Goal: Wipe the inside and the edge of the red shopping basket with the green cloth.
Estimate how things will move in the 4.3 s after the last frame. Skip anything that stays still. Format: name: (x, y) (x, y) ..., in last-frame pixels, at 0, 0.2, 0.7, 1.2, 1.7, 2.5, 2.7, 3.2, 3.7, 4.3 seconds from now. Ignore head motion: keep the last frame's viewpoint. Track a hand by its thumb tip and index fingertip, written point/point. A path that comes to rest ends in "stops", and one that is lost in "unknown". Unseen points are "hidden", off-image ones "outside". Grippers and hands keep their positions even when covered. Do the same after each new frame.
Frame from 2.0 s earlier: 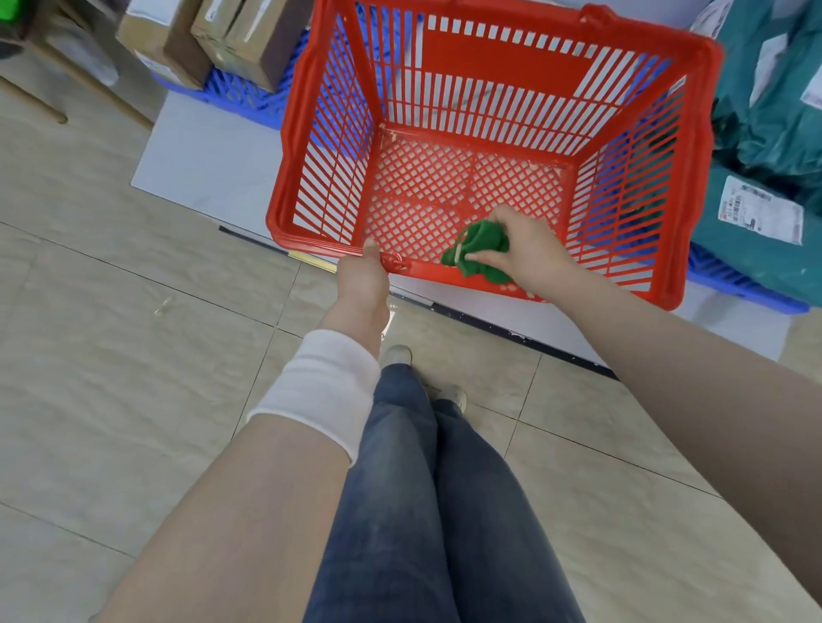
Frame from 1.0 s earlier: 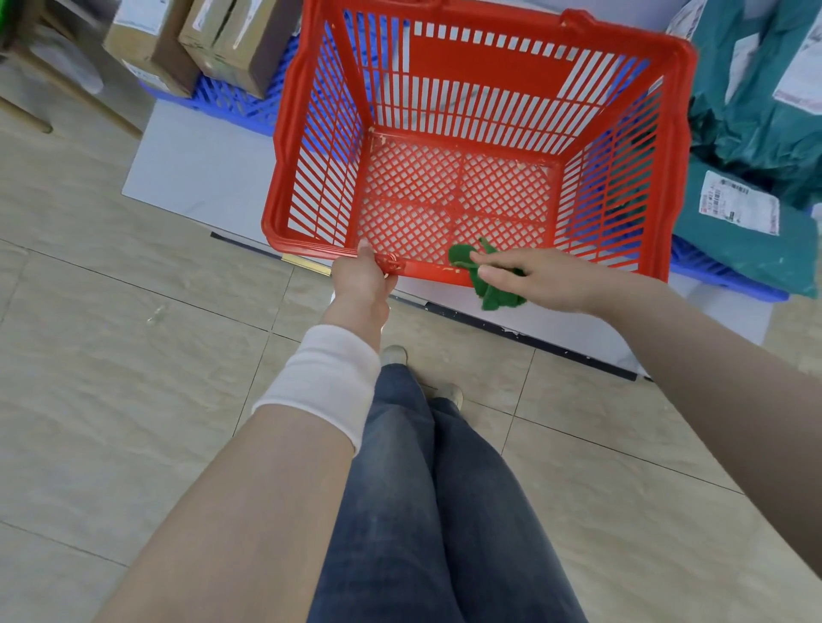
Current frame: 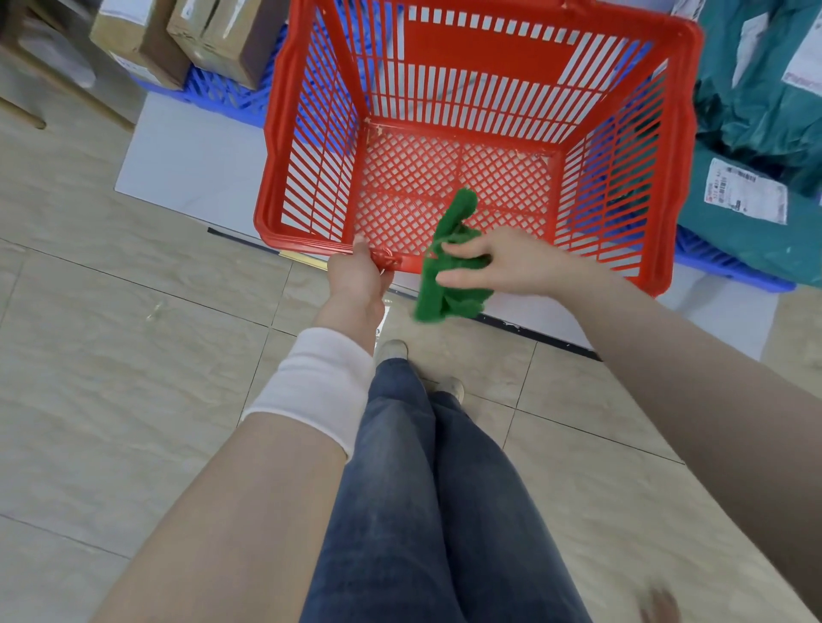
red shopping basket: (473, 139) (471, 142) (473, 143) (474, 144) (472, 141) (472, 141) (472, 137) (474, 139) (468, 124) (472, 119)
green cloth: (451, 263) (449, 285) (440, 273) (496, 272) (617, 323) (521, 274) (529, 276) (481, 274) (496, 276) (495, 258)
right hand: (436, 276)/(440, 265) (419, 259)/(426, 252) (417, 283)/(420, 255) (524, 295)/(506, 285) (633, 352)/(629, 335) (548, 299)/(529, 298) (555, 307)/(542, 300) (475, 243)/(474, 244) (462, 245)/(474, 279) (483, 262)/(491, 278)

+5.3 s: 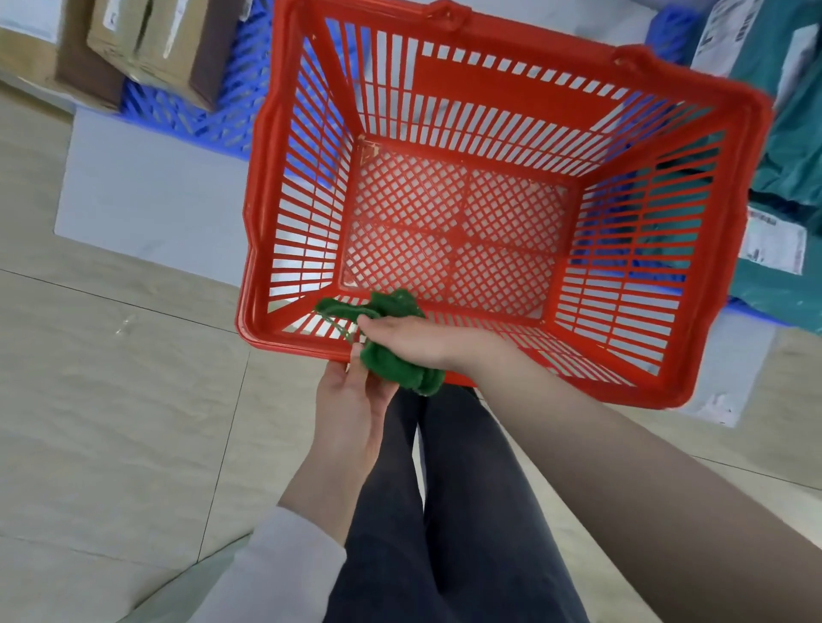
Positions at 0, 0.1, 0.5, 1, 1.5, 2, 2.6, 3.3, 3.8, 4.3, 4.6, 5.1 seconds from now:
green cloth: (392, 340) (419, 359) (515, 367) (509, 376) (562, 409) (530, 467) (501, 389) (525, 407) (565, 385) (605, 388) (611, 354) (512, 257)
left hand: (362, 340)/(369, 315) (360, 340)/(368, 317) (366, 338)/(374, 319) (368, 323)/(389, 330) (370, 323)/(381, 307) (372, 321)/(383, 304) (370, 319)/(383, 317) (369, 318)/(387, 313) (370, 320)/(387, 317) (369, 322)/(381, 327) (387, 296)/(335, 251) (452, 220)/(443, 189)
right hand: (351, 315)/(353, 349) (388, 358)/(391, 331) (503, 388)/(498, 341) (523, 381)/(506, 333) (590, 421)/(603, 389) (582, 459)/(568, 440) (525, 380)/(526, 379) (574, 404)/(554, 391) (568, 402)/(575, 376) (624, 367)/(637, 350) (650, 305)/(665, 291) (488, 262)/(524, 230)

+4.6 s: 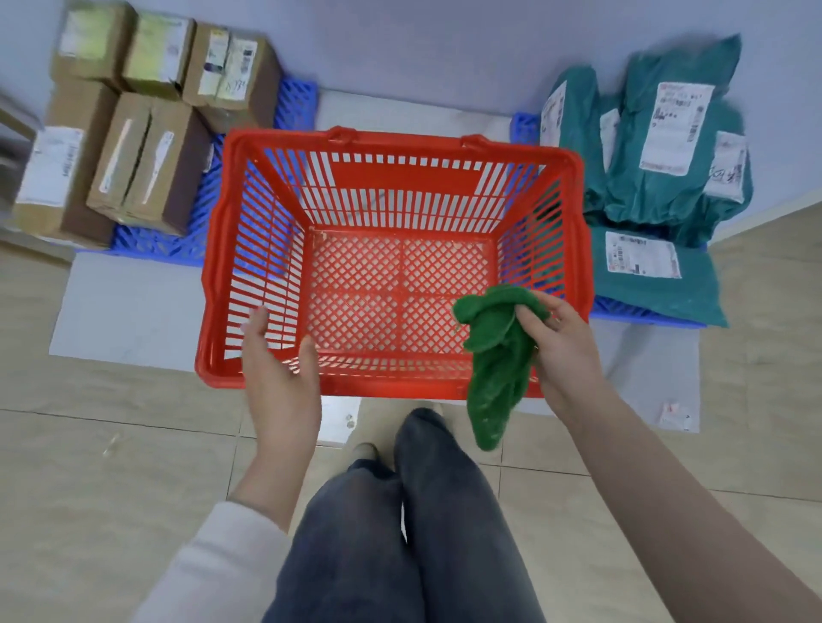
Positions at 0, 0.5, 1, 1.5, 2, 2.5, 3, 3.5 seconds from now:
red shopping basket: (398, 267) (398, 267) (398, 267) (397, 247) (396, 249) (389, 252) (377, 250) (382, 253)
green cloth: (497, 353) (443, 306) (466, 272) (455, 269) (462, 272) (404, 262) (356, 256) (345, 306)
left hand: (302, 334)/(259, 306) (374, 280)/(365, 260) (340, 197)/(336, 183) (384, 142)/(381, 124) (385, 135)/(384, 126) (369, 135)/(374, 116) (356, 131)/(361, 119) (355, 129)/(360, 115)
right hand: (514, 308)/(519, 294) (422, 314)/(450, 284) (477, 269)/(489, 248) (457, 267)/(472, 243) (469, 270)/(478, 256) (401, 262)/(398, 251) (351, 272)/(333, 249) (367, 318)/(324, 311)

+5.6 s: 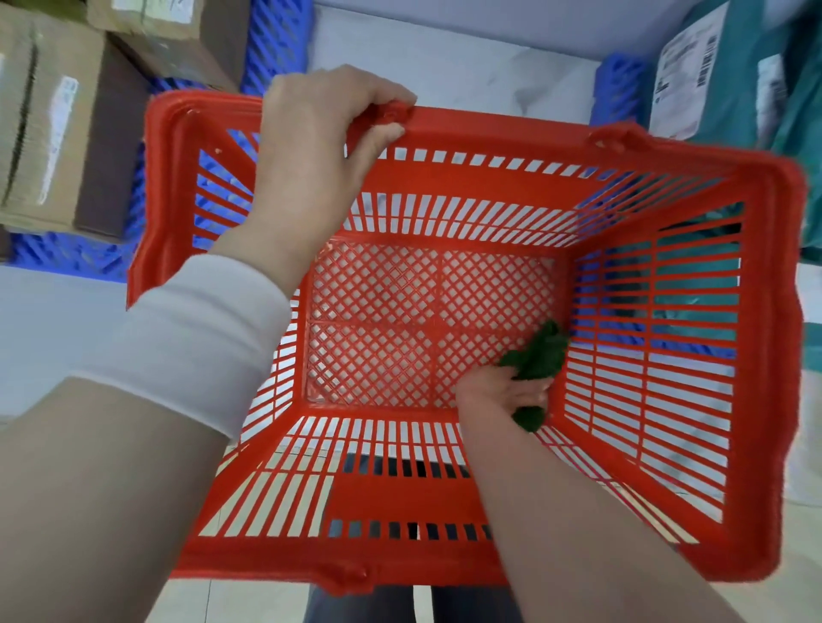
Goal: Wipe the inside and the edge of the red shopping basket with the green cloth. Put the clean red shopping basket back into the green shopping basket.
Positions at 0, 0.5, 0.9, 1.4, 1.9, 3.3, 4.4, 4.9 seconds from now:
red shopping basket: (456, 340) (446, 332) (446, 324) (434, 315) (444, 330) (557, 518) (472, 386) (462, 478)
green cloth: hidden hidden hidden (420, 327) (368, 347) (814, 570) (765, 492) outside
left hand: (406, 107)/(410, 82) (404, 98)/(406, 77) (407, 105)/(409, 89) (405, 104)/(408, 85) (404, 105)/(408, 84) (801, 525)/outside (121, 355)/(182, 361) (22, 435)/(83, 449)

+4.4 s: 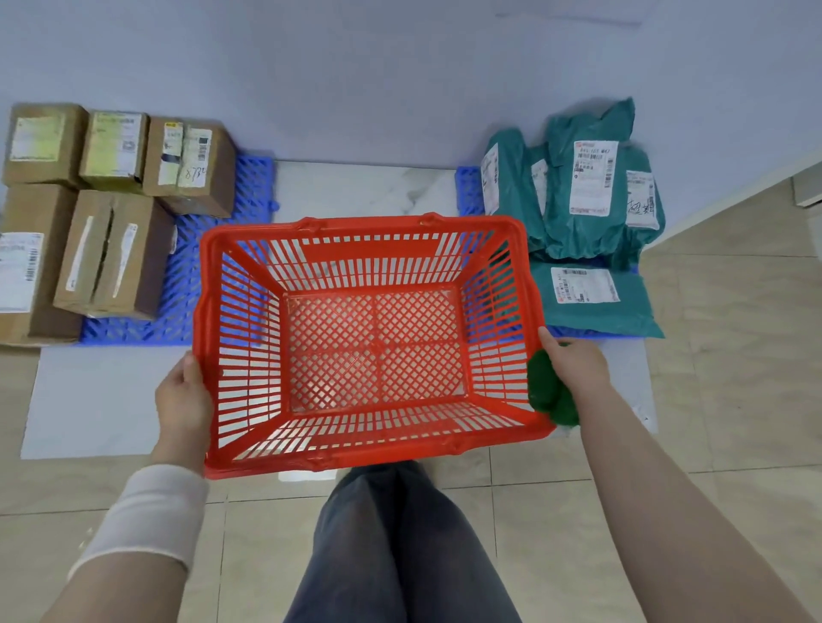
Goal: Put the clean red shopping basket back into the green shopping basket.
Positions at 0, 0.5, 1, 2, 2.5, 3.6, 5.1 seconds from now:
red shopping basket: (372, 344) (363, 375) (83, 516) hidden hidden outside outside
green cloth: (550, 387) (570, 408) (437, 458) outside outside outside outside
left hand: (194, 351)/(219, 361) (152, 390)/(180, 395) outside unknown
right hand: (539, 327)/(537, 351) (541, 339)/(543, 365) (380, 373)/(395, 404) outside unknown

